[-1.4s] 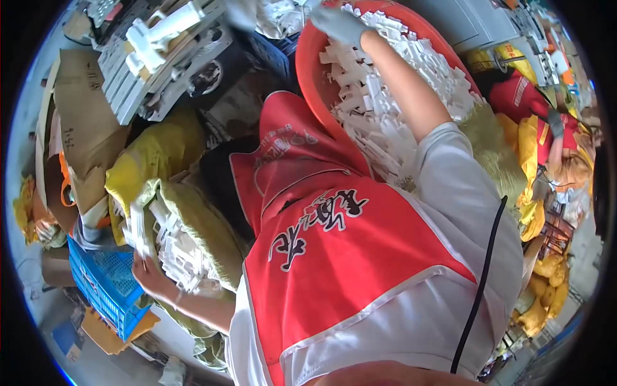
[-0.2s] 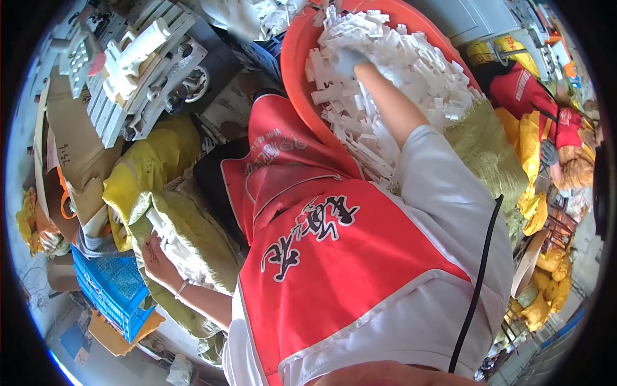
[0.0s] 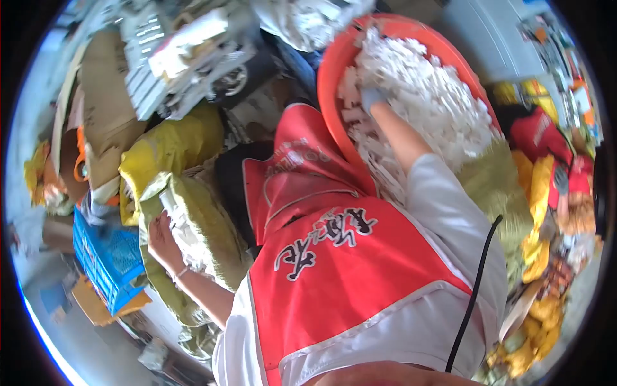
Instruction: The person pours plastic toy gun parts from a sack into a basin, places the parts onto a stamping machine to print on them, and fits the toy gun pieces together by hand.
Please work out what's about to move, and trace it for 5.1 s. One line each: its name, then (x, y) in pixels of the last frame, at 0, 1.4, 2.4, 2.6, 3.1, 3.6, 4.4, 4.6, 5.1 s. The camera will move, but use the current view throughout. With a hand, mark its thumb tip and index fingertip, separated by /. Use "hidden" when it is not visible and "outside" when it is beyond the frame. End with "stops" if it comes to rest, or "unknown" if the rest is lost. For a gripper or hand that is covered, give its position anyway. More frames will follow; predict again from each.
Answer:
white plastic toy gun part: (186, 41) (132, 174) hidden hidden hidden hidden hidden hidden hidden
white plastic toy gun part: hidden (194, 37) (186, 40) (186, 40) (188, 42) (148, 84) hidden hidden hidden
white plastic toy gun part: hidden hidden hidden (373, 105) (348, 42) (199, 19) (185, 41) stops
left hand: (162, 218)/(163, 214) (136, 209)/(130, 205) (146, 219)/(148, 215) (139, 179)/(138, 176) (155, 78)/(141, 67) (132, 127)/(121, 123) (140, 269)/(137, 260) (149, 244)/(144, 239) (150, 204)/(150, 199)
right hand: (366, 96)/(364, 88) (251, 13)/outside (376, 97)/(375, 89) (377, 105)/(375, 97) (374, 59)/(372, 43) (247, 14)/(237, 1) (356, 107)/(357, 103) (349, 119)/(345, 112) (345, 121)/(342, 106)

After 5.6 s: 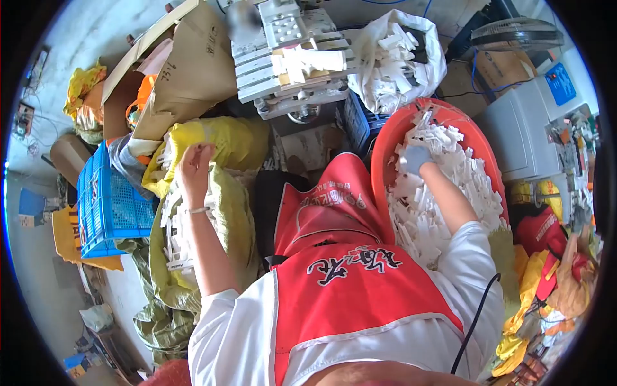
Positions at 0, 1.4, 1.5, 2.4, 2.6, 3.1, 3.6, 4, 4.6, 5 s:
white plastic toy gun part: (308, 62) (192, 160) (185, 188) hidden hidden hidden hidden hidden hidden hidden
white plastic toy gun part: hidden (304, 59) (304, 59) (304, 59) (304, 59) (304, 59) (308, 59) (260, 48) (181, 172) hidden
white plastic toy gun part: hidden hidden hidden hidden hidden hidden (419, 119) (337, 50) (315, 66) (315, 66)
left hand: (207, 148)/(208, 146) (179, 189)/(174, 184) (170, 213)/(164, 207) (200, 198)/(202, 195) (212, 189)/(214, 186) (218, 177)/(219, 174) (274, 74)/(268, 57) (236, 73)/(228, 65) (173, 198)/(171, 194) (158, 253)/(152, 248)
right hand: (403, 163)/(405, 155) (361, 70)/(347, 61) (404, 102)/(392, 95) (404, 163)/(407, 156) (403, 168)/(404, 155) (407, 176)/(407, 168) (430, 138)/(430, 126) (367, 68)/(362, 49) (403, 148)/(405, 146) (394, 178)/(406, 160)

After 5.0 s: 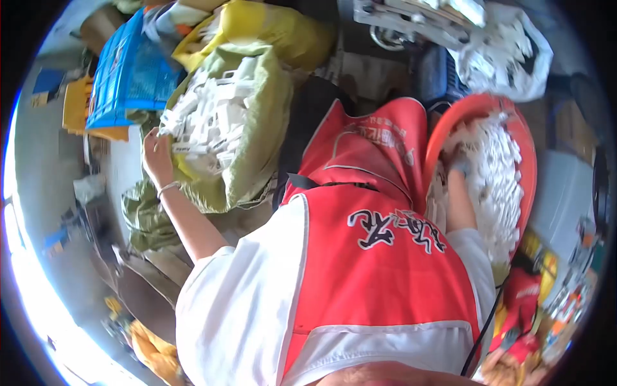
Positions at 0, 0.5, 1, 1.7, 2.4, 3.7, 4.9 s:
white plastic toy gun part: (453, 8) (453, 8) outside (239, 15) hidden hidden hidden
white plastic toy gun part: hidden (487, 141) (503, 130) outside outside outside outside
green woven sack of parts: (227, 125) (227, 125) (227, 125) (227, 125) (228, 123) (214, 123) (220, 132)
left hand: (164, 135)/(159, 127) (264, 20)/(264, 12) outside (214, 48)/(205, 37) (187, 80)/(185, 78) (149, 96)/(146, 93) outside
right hand: (443, 150)/(462, 141) (481, 149)/(481, 146) (499, 150)/(503, 136) (476, 17)/outside (475, 97)/(473, 82) (463, 176)/(465, 173) (532, 117)/(532, 98)

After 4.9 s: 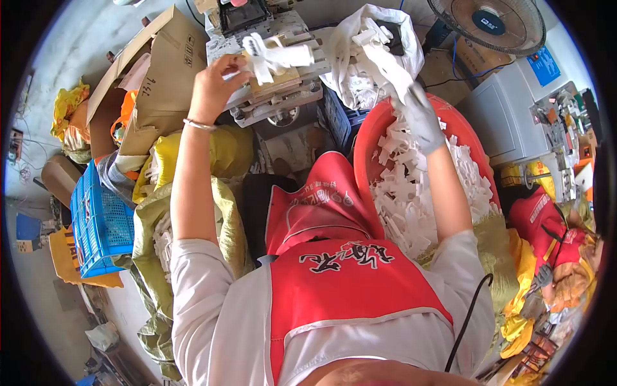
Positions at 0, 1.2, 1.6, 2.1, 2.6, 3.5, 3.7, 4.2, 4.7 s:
white plastic toy gun part: (384, 60) (277, 63) (277, 63) (277, 63) (277, 63) (223, 60) (185, 119) hidden hidden
white plastic toy gun part: hidden hidden hidden (377, 157) (337, 136) (293, 43) (270, 64) (276, 64) (276, 64)
left hand: (245, 74)/(239, 62) (160, 265)/(156, 264) (179, 208)/(177, 205) (258, 181)/(253, 170) (340, 161)/(334, 144) (199, 88)/(190, 81) (169, 149)/(164, 143) (152, 232)/(145, 225) (183, 210)/(181, 208)
right hand: (404, 92)/(397, 77) (387, 105)/(380, 97) (399, 188)/(400, 178) (383, 147)/(377, 135) (329, 173)/(345, 134) (317, 63)/(311, 39) (295, 69)/(278, 55) (436, 146)/(441, 134) (480, 179)/(485, 181)

